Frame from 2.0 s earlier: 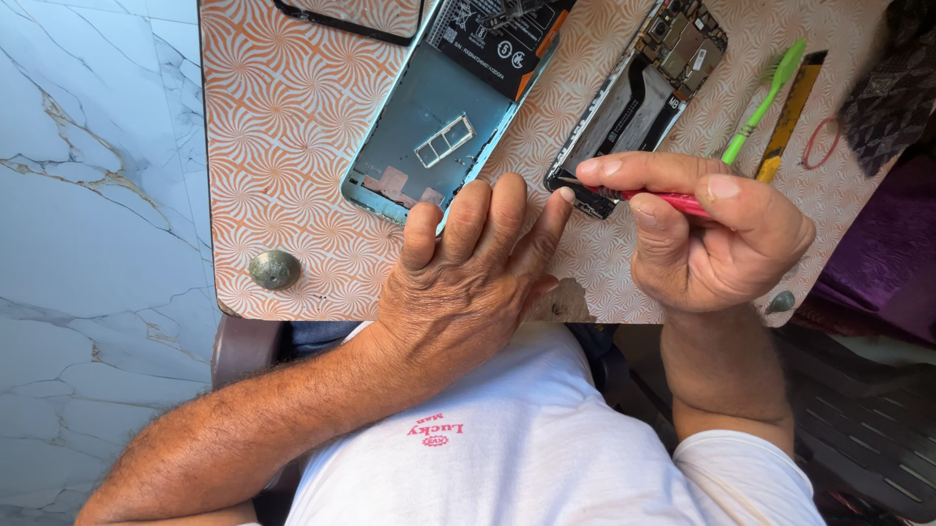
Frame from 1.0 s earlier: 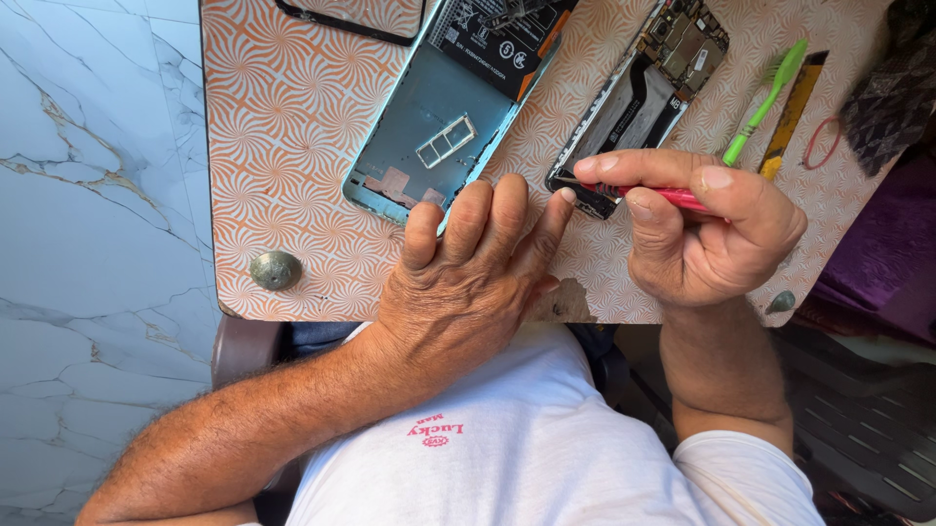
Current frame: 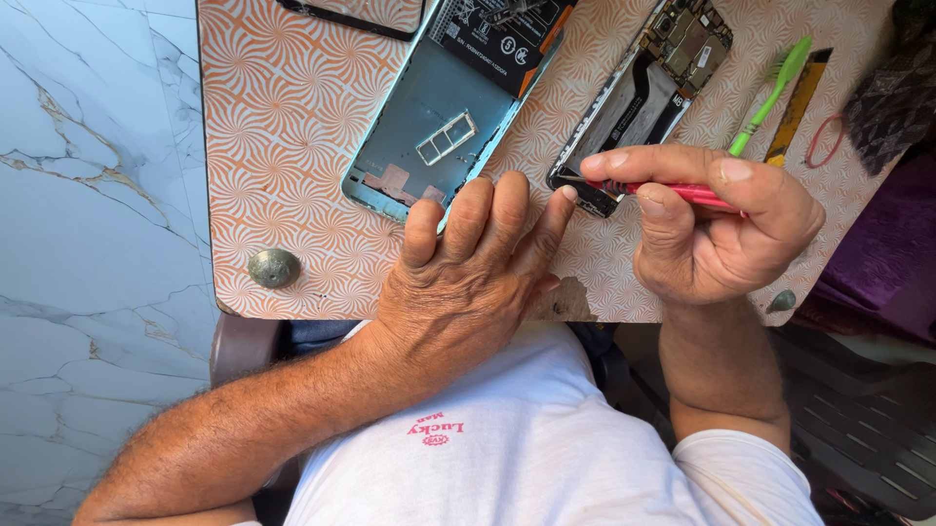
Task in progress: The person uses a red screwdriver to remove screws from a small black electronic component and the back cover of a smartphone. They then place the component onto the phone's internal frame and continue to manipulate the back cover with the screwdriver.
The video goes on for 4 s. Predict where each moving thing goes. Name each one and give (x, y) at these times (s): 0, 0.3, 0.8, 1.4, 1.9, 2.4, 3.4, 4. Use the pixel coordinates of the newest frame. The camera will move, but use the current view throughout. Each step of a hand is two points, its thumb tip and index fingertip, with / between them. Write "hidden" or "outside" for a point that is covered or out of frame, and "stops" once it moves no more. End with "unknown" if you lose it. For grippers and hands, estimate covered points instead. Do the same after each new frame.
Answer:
red precision screwdriver: (676, 193) (674, 190) (675, 189) (677, 180) (683, 171) (747, 165) (740, 178) (767, 205)
left hand: (544, 278)/(562, 189) (542, 277)/(562, 189) (541, 274)/(562, 187) (543, 276)/(563, 188) (541, 274)/(560, 189) (564, 276)/(563, 234) (621, 222)/(616, 218) (577, 243)/(587, 235)
right hand: (651, 202)/(719, 162) (650, 197)/(713, 157) (652, 194)/(721, 158) (658, 184)/(728, 152) (684, 179)/(761, 128) (796, 150)/(848, 100) (800, 169)/(831, 136) (741, 204)/(820, 182)

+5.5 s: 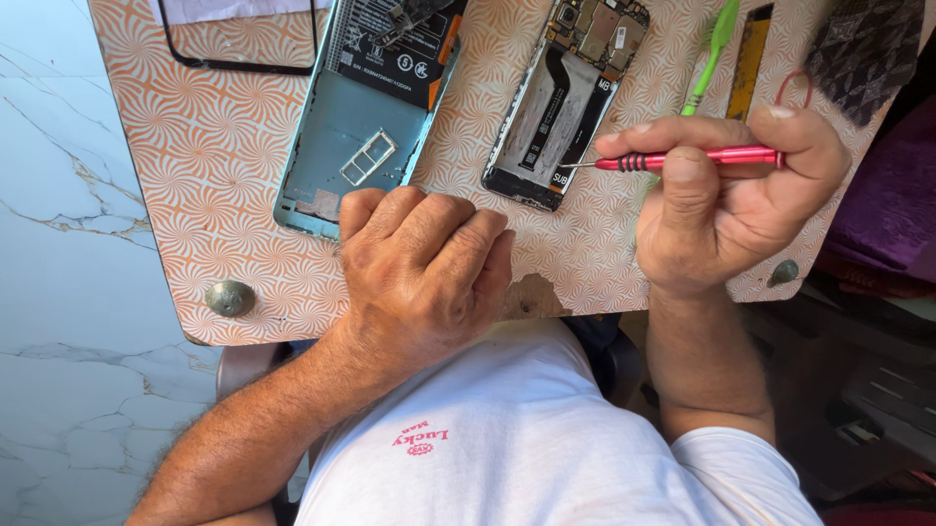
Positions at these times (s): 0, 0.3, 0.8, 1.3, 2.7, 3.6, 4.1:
red precision screwdriver: (667, 161) (664, 178) (646, 195) (643, 195) (713, 318) (666, 211) (651, 198)
left hand: (502, 225)/(497, 218) (510, 222)/(506, 203) (532, 233)/(515, 205) (520, 226)/(516, 219) (563, 324)/(544, 294) (535, 243)/(527, 244) (526, 229)/(521, 227)
right hand: (685, 160)/(756, 115) (687, 179)/(759, 133) (675, 183)/(736, 145) (662, 187)/(726, 146) (728, 313)/(799, 268) (661, 220)/(737, 157) (656, 202)/(724, 145)

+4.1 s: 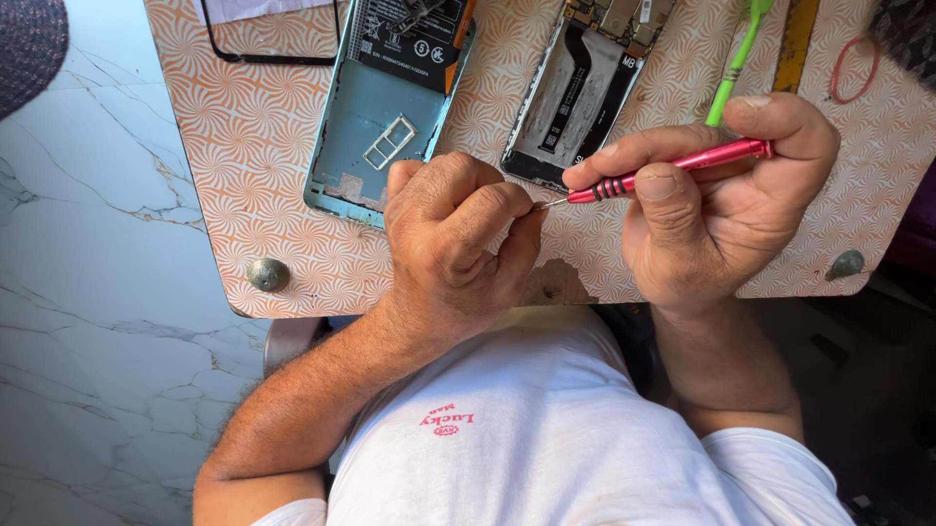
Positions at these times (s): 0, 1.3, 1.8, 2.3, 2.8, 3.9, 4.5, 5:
red precision screwdriver: (658, 175) (651, 167) (652, 167) (627, 155) (593, 172) (568, 180) (509, 195) (508, 194)
left hand: (535, 212)/(526, 208) (534, 206)/(519, 199) (531, 210)/(517, 188) (494, 247)/(502, 219) (513, 259)/(500, 187) (511, 265)/(496, 181) (505, 255)/(487, 179) (509, 257)/(494, 180)
right hand: (662, 180)/(737, 117) (655, 164)/(730, 110) (663, 160)/(737, 113) (637, 147)/(714, 93) (587, 172)/(657, 136) (555, 184)/(616, 152) (520, 216)/(522, 186) (523, 219)/(532, 199)

